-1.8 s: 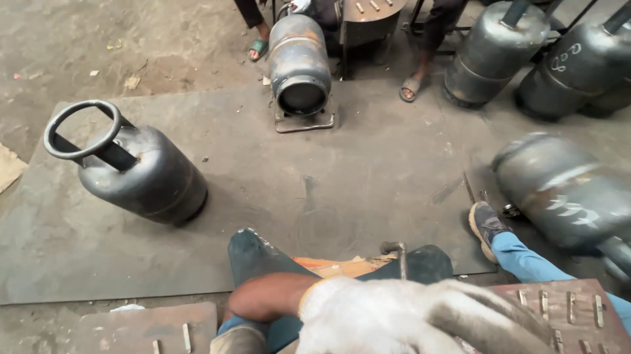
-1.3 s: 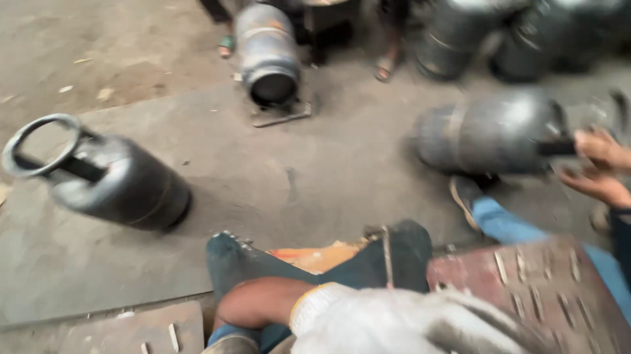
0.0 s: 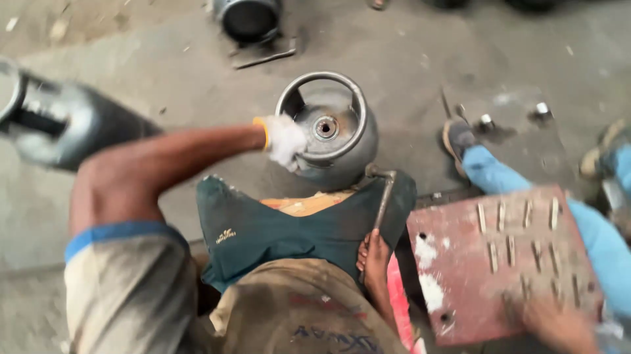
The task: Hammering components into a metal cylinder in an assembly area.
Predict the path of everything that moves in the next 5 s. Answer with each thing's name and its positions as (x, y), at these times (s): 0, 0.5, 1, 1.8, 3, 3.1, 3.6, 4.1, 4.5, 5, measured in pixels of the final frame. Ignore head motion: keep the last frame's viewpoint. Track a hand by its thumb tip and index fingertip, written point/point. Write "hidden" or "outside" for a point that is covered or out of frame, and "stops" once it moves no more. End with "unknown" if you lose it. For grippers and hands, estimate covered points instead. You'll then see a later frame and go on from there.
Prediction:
metal hammer: (384, 202) (374, 200) (382, 206) (356, 168) (329, 182) (324, 180) (322, 132) (327, 158) (342, 159) (349, 163)
gray gas cylinder with rust patch: (327, 133) (290, 134) (274, 136) (251, 137) (254, 149) stops
small steel punch: (147, 270) (147, 270) (147, 270) (147, 270) (223, 206) (230, 196) (264, 142) (240, 145) (159, 269) (147, 294)
small steel punch: (96, 274) (96, 274) (96, 274) (96, 274) (96, 274) (96, 274) (96, 274) (96, 274) (96, 274) (96, 301)
left hand: (298, 168)/(295, 157) (252, 105)/(253, 109) (296, 184)/(278, 167) (268, 172)/(252, 166) (235, 216)/(235, 203) (253, 175)/(249, 159) (270, 149)/(273, 142) (254, 156)/(253, 144) (172, 276)/(163, 272) (132, 317)/(119, 316)
right hand: (377, 231)/(367, 243) (372, 231)/(367, 245) (376, 233)/(366, 248) (346, 210)/(343, 219) (332, 214)/(335, 227) (329, 210)/(332, 223) (341, 175)/(341, 193) (326, 199)/(332, 206) (353, 196)/(354, 208) (358, 203)/(361, 214)

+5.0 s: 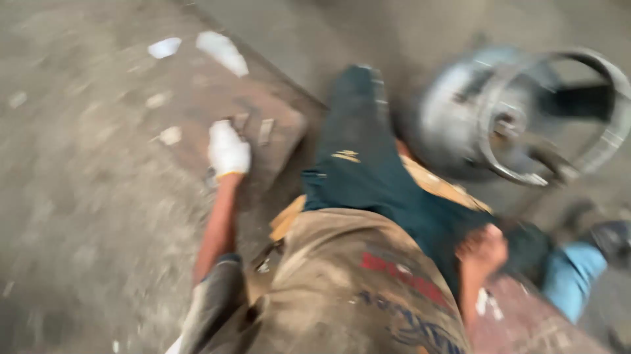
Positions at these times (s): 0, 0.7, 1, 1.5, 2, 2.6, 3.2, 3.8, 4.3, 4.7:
metal hammer: (532, 197) (515, 202) (552, 191) (584, 225) (456, 252) (466, 237) (472, 236) (468, 225) stops
gray gas cylinder with rust patch: (501, 116) (501, 116) (501, 116) (501, 116) (501, 116) (501, 116) (462, 104) outside outside outside
small steel punch: (240, 123) (533, 120) (516, 121) (510, 125) (246, 126) stops
left hand: (231, 134)/(222, 123) (515, 122)/(535, 109) (502, 123)/(515, 119) (499, 120)/(510, 119) (249, 133)/(246, 126) (379, 34)/outside (408, 73)/(437, 68) (371, 65)/outside outside outside
right hand: (494, 232)/(486, 241) (482, 230)/(471, 239) (522, 229)/(506, 237) (514, 242)/(508, 247) (431, 274)/(415, 281) (440, 258)/(425, 263) (447, 254)/(431, 260) (449, 245)/(434, 254) (448, 245)/(432, 254) (447, 240)/(432, 250)

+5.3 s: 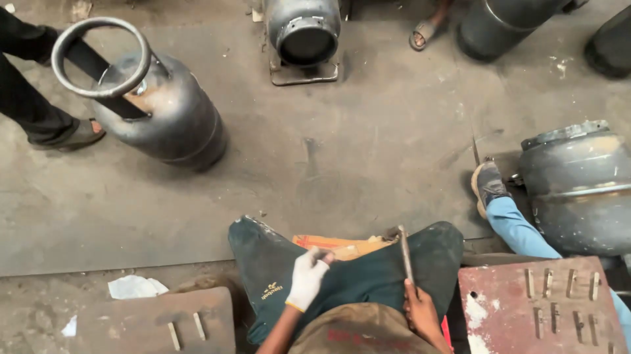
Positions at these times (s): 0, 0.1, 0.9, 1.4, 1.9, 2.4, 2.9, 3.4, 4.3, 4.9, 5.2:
metal hammer: (405, 256) (404, 256) (414, 265) (404, 263) (405, 263) (411, 253) (411, 251) (411, 250) (423, 252) (442, 222) (409, 213)
gray gas cylinder marked 798: (304, 29) (304, 29) (304, 29) (304, 29) (304, 29) (304, 29) (304, 29) (339, 90) (331, 172) (324, 168) (312, 180)
left hand: (329, 260)/(331, 260) (336, 259)/(337, 261) (351, 223)/(343, 217) (354, 241)/(345, 241) (341, 214)/(334, 213) (346, 231)/(345, 231) (324, 118)/(314, 115) (341, 76)/(326, 56) (347, 172)/(330, 174) (318, 198)/(318, 192) (312, 276)/(302, 256)
right hand: (409, 281)/(406, 299) (409, 283)/(406, 301) (413, 289)/(413, 308) (406, 299)/(401, 290) (408, 300)/(403, 293) (409, 278)/(406, 294) (411, 274)/(408, 291) (413, 274)/(410, 290) (419, 278)/(420, 292) (443, 263)/(435, 275) (406, 256)/(400, 259)

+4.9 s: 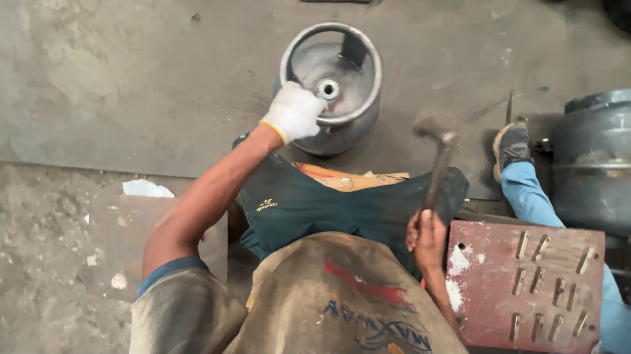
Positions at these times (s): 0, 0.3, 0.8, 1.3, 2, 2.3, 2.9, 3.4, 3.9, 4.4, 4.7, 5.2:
metal hammer: (439, 172) (405, 155) (373, 152) (369, 152) (496, 192) (370, 124) (368, 148) (379, 162) (372, 154) (503, 140) (380, 133) (401, 219)
gray gas cylinder marked 798: (328, 93) (311, 106) stops
small steel punch: (177, 237) (177, 237) (162, 232) (305, 94) (304, 94) (292, 91) (157, 242) (177, 225) stops
small steel punch: (169, 250) (169, 250) (169, 250) (169, 250) (169, 250) (169, 250) (169, 250) (173, 232) (330, 91) (329, 99) (324, 102) (182, 231)
left hand: (314, 123)/(315, 116) (290, 197)/(283, 176) (186, 239)/(175, 234) (324, 107)/(317, 92) (319, 104)/(317, 98) (312, 112)/(308, 104) (196, 248)/(180, 240) (181, 239)/(173, 232) (323, 99)/(332, 89) (324, 106)/(329, 99) (324, 111)/(326, 100) (189, 232)/(180, 226)
right hand: (427, 212)/(416, 222) (390, 197)/(384, 200) (373, 184)/(372, 199) (372, 185)/(371, 199) (380, 155)/(384, 157) (361, 170)/(360, 186) (371, 178)/(370, 188) (376, 199)/(378, 202) (370, 189)/(371, 201) (446, 149)/(442, 167) (364, 169)/(370, 180) (397, 252)/(395, 262)

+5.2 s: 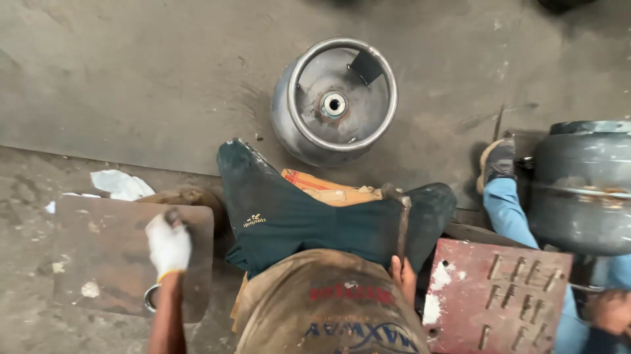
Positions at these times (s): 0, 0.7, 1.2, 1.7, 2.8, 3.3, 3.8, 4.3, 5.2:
metal hammer: (403, 224) (402, 220) (396, 220) (395, 212) (380, 234) (364, 234) (372, 234) (370, 225) (376, 221)
gray gas cylinder marked 798: (330, 104) (334, 111) (281, 109) (180, 55) hidden hidden outside stops
small steel punch: (172, 218) (157, 222) (138, 227) stops
left hand: (180, 221)/(169, 213) (279, 94)/(319, 83) (222, 112)/(246, 95) (178, 119)/(148, 94) unknown
right hand: (395, 257)/(392, 267) (391, 248)/(382, 257) (385, 241)/(375, 252) (384, 234)/(376, 246) (370, 262)/(367, 271) (357, 266)/(354, 274) (365, 265)/(361, 264) (362, 256)/(359, 261) (367, 252)/(365, 265)

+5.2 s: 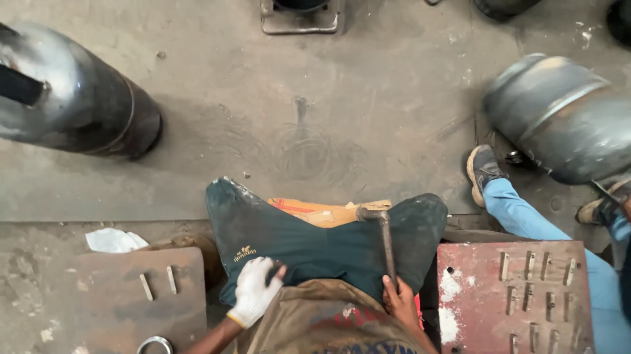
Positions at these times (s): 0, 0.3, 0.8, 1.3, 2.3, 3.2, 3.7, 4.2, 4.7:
metal hammer: (386, 244) (372, 249) (379, 252) (398, 248) (359, 211) (374, 207) (533, 218) (407, 204) (385, 184)
gray gas cylinder marked 799: (562, 118) (562, 118) (494, 161) (408, 165) (305, 168) (316, 159) stops
small steel punch: (172, 279) (172, 279) (172, 279) (172, 279) (172, 279) (292, 165) (311, 155) (284, 167) (144, 309)
left hand: (278, 272)/(278, 266) (334, 205)/(338, 200) (462, 159)/(473, 135) (354, 204)/(345, 192) (301, 233)/(299, 210) (308, 176)/(304, 160) (325, 159)/(327, 154) (310, 170)/(310, 157) (173, 309)/(160, 305)
right hand: (386, 278)/(388, 292) (373, 281)/(374, 290) (372, 282)/(370, 294) (386, 279)/(383, 290) (369, 247)/(369, 252) (376, 244)/(376, 256) (436, 204)/(447, 229) (397, 242)/(397, 252) (381, 221)/(379, 232)

